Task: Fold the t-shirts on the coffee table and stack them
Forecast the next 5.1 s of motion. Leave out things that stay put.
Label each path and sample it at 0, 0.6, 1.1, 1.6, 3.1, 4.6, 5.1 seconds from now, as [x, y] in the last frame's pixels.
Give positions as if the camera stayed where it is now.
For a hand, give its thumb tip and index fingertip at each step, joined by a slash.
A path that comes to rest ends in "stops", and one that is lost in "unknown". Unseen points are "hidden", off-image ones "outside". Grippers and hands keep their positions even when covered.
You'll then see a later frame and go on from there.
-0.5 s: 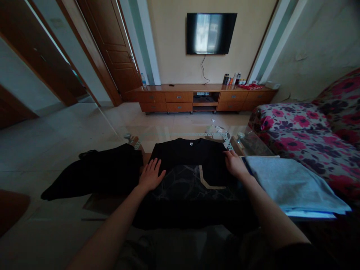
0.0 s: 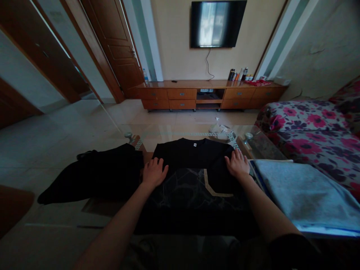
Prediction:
black t-shirt with patterned chest panel: [194, 184] [194, 182] [195, 183] [195, 184] [196, 194] [195, 195] [198, 210]
left hand: [167, 166]/[163, 162] [165, 158]/[159, 149] [166, 164]/[166, 155] [166, 164]/[165, 155] [158, 194]/[154, 178] [132, 254]/[129, 249] outside
right hand: [226, 157]/[233, 151] [223, 152]/[229, 147] [220, 163]/[218, 154] [222, 159]/[225, 151] [242, 190]/[246, 177] [277, 261]/[272, 257] outside

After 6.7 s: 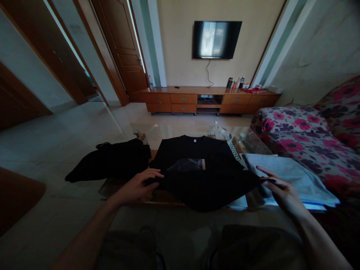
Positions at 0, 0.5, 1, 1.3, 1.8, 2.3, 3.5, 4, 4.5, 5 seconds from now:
black t-shirt with patterned chest panel: [197, 174] [196, 176] [195, 178] [196, 171] [196, 169] [195, 168] [195, 166] [194, 167] [194, 173] [195, 172]

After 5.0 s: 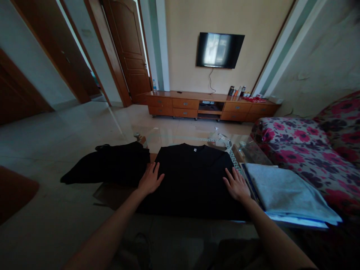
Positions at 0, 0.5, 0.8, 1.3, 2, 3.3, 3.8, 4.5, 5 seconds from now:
black t-shirt with patterned chest panel: [194, 180] [193, 181] [192, 181] [192, 181] [192, 181] [195, 180] [194, 180] [198, 187] [197, 191]
left hand: [161, 174]/[157, 164] [150, 172]/[150, 172] [151, 174]/[148, 174] [150, 173]/[148, 176] [148, 174]/[148, 169] [165, 155]/[162, 147] [166, 147]/[162, 143] [151, 168]/[153, 166] [169, 197]/[178, 193]

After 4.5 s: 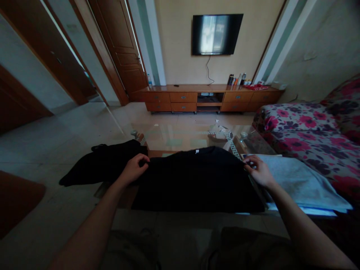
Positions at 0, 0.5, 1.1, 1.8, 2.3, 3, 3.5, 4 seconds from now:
left hand: [146, 165]/[149, 163] [166, 193]/[176, 189] [166, 200]/[171, 198] [190, 170]/[190, 160] [186, 172]/[183, 160] [163, 169]/[156, 158] [177, 178]/[178, 166] [185, 184]/[187, 170]
right hand: [245, 166]/[243, 163] [227, 196]/[218, 190] [223, 199]/[216, 197] [195, 168]/[194, 159] [198, 172]/[199, 162] [225, 169]/[229, 160] [214, 176]/[217, 164] [206, 182]/[209, 167]

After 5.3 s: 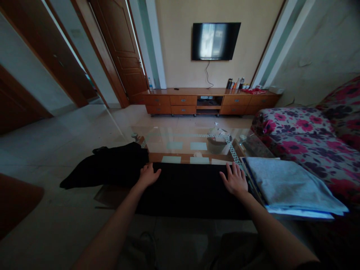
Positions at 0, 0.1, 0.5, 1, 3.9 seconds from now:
black t-shirt with patterned chest panel: [195, 189] [194, 189] [194, 189] [192, 189] [204, 188]
left hand: [160, 170]/[153, 164] [158, 172]/[151, 167] [155, 175]/[149, 174] [157, 176]/[159, 173] unknown

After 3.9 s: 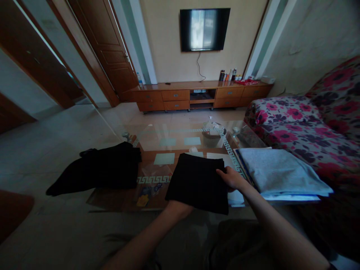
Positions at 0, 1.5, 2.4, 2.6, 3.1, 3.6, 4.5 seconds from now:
black t-shirt with patterned chest panel: [199, 182] [197, 182] [219, 203] [220, 207] [205, 198] [210, 194] [196, 161]
right hand: [216, 171]/[223, 174] [214, 170]/[215, 162] [233, 189]/[226, 172] [233, 192]/[228, 175] [229, 181]/[228, 172] [232, 172]/[230, 164] [227, 176]/[221, 169]

